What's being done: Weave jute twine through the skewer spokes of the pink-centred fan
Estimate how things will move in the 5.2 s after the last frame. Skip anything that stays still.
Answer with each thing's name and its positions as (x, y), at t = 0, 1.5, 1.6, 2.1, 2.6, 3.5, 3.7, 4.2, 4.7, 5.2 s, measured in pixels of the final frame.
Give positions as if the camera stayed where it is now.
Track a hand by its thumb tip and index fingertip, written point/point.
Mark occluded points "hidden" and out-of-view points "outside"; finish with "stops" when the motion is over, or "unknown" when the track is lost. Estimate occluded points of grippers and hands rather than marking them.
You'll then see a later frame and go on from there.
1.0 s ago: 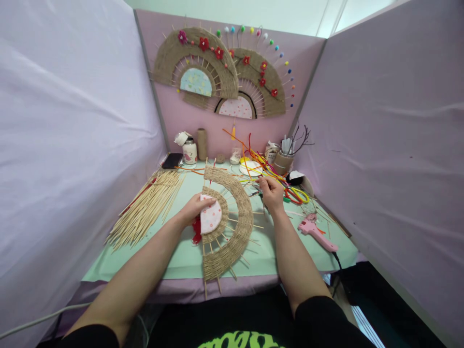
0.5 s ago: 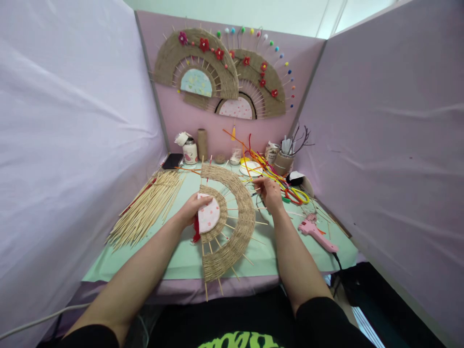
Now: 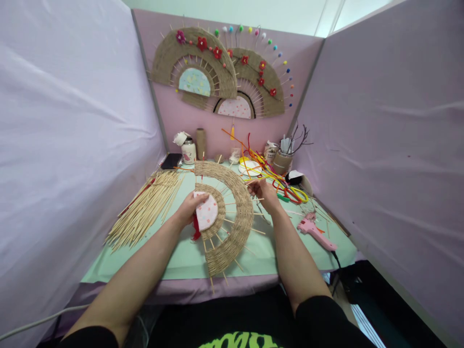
pink-centred woven jute fan: (222, 210) (213, 193) (212, 192) (207, 183) (189, 173) (219, 200) (217, 195) (212, 188) (210, 187) (208, 184)
jute twine strand: (250, 186) (258, 179) (254, 181) (244, 191) (266, 174) (250, 179) (250, 186) (247, 186) (248, 181) (248, 182)
left hand: (209, 195)/(208, 200) (200, 186)/(198, 192) (198, 185)/(196, 191) (191, 181)/(193, 183) (168, 175)/(175, 174) (202, 191)/(206, 194) (201, 188)/(205, 192) (197, 183)/(197, 187) (197, 183)/(195, 186) (193, 182)/(191, 183)
right hand: (263, 177)/(246, 184) (259, 179)/(256, 179) (255, 182)/(252, 181) (242, 192)/(240, 196) (267, 173)/(263, 177) (262, 176)/(249, 175) (253, 183)/(244, 181) (247, 188)/(242, 182) (250, 184)/(248, 181) (251, 184)/(248, 182)

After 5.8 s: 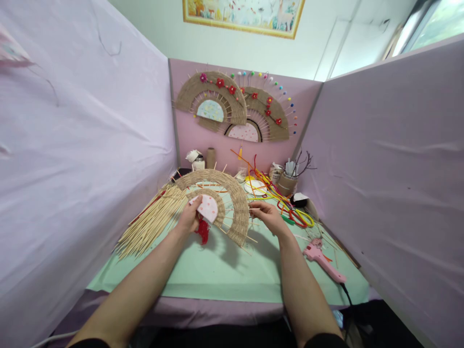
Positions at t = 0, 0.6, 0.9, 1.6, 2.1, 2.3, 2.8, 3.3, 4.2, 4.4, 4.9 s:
pink-centred woven jute fan: (217, 199) (202, 188) (197, 185) (213, 196) (205, 189) (203, 188) (205, 189) (212, 193) (199, 183) stops
left hand: (202, 196)/(202, 198) (187, 189)/(189, 192) (180, 187)/(184, 189) (198, 194)/(199, 196) (194, 191)/(193, 193) (194, 191)/(192, 192) (194, 191)/(193, 194) (207, 203)/(211, 200) (200, 195)/(201, 190) stops
right hand: (252, 209)/(248, 206) (252, 206)/(249, 208) (252, 210)/(251, 213) (248, 210)/(246, 194) (252, 204)/(249, 201) (254, 202)/(251, 201) (247, 208)/(244, 211) (252, 209)/(248, 210) (257, 201)/(253, 200) (257, 201)/(254, 201) (249, 206)/(247, 205)

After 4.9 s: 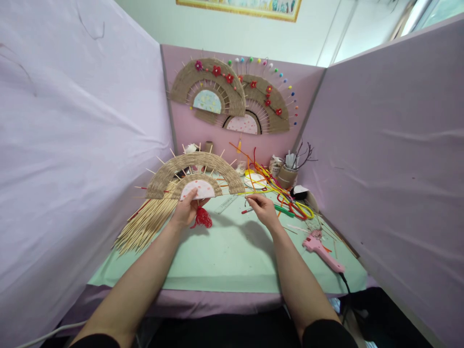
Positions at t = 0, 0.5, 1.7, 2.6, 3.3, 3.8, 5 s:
pink-centred woven jute fan: (196, 176) (198, 177) (205, 183) (208, 186) (206, 190) (206, 193) (210, 206)
jute twine strand: (246, 197) (248, 197) (249, 201) (243, 207) (245, 204) (247, 199) (242, 200)
left hand: (198, 189)/(199, 184) (195, 188)/(197, 183) (198, 192)/(200, 188) (196, 188)/(195, 187) (193, 188)/(193, 187) (194, 190)/(194, 190) (196, 194)/(199, 197)
right hand: (249, 199)/(246, 199) (250, 198)/(247, 198) (248, 201)/(249, 205) (242, 205)/(244, 211) (244, 205)/(247, 207) (248, 201)/(246, 201) (245, 203)/(242, 203)

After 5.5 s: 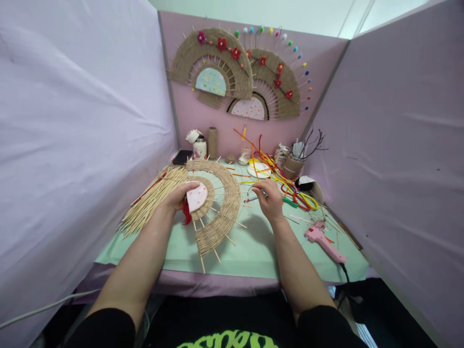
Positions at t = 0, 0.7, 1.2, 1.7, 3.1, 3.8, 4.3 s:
pink-centred woven jute fan: (211, 201) (213, 207) (214, 215) (214, 221) (224, 218) (215, 228) (213, 224)
jute twine strand: (252, 188) (247, 187) (255, 183) (249, 193) (257, 182) (260, 191) (261, 187)
left hand: (199, 185)/(199, 187) (202, 192)/(201, 195) (206, 197)/(204, 199) (207, 202)/(204, 206) (220, 195)/(218, 197) (222, 205)/(222, 209) (221, 200)/(221, 204)
right hand: (253, 188)/(253, 189) (250, 190)/(246, 190) (259, 186)/(255, 184) (248, 191)/(248, 194) (258, 184)/(258, 188) (263, 192)/(264, 192) (263, 187)/(262, 187)

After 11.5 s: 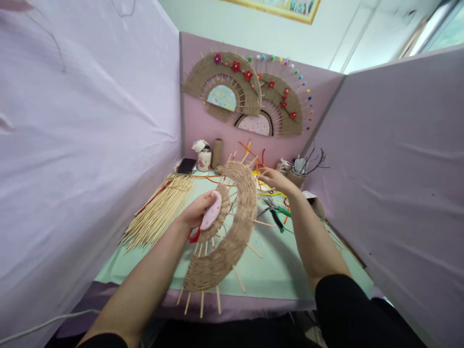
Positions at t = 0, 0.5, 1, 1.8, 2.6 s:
pink-centred woven jute fan: (225, 221) (236, 229) (237, 244) (235, 258) (239, 256)
jute twine strand: (258, 177) (267, 201) (269, 193) (271, 199) (265, 198)
left hand: (218, 194)/(219, 199) (231, 206)/(227, 207) (236, 221)/(235, 218) (240, 233)/(239, 232) (238, 230)/(239, 227)
right hand: (258, 174)/(257, 172) (258, 196)/(254, 195) (268, 193)/(269, 194) (272, 200)/(274, 200) (259, 206)/(259, 208)

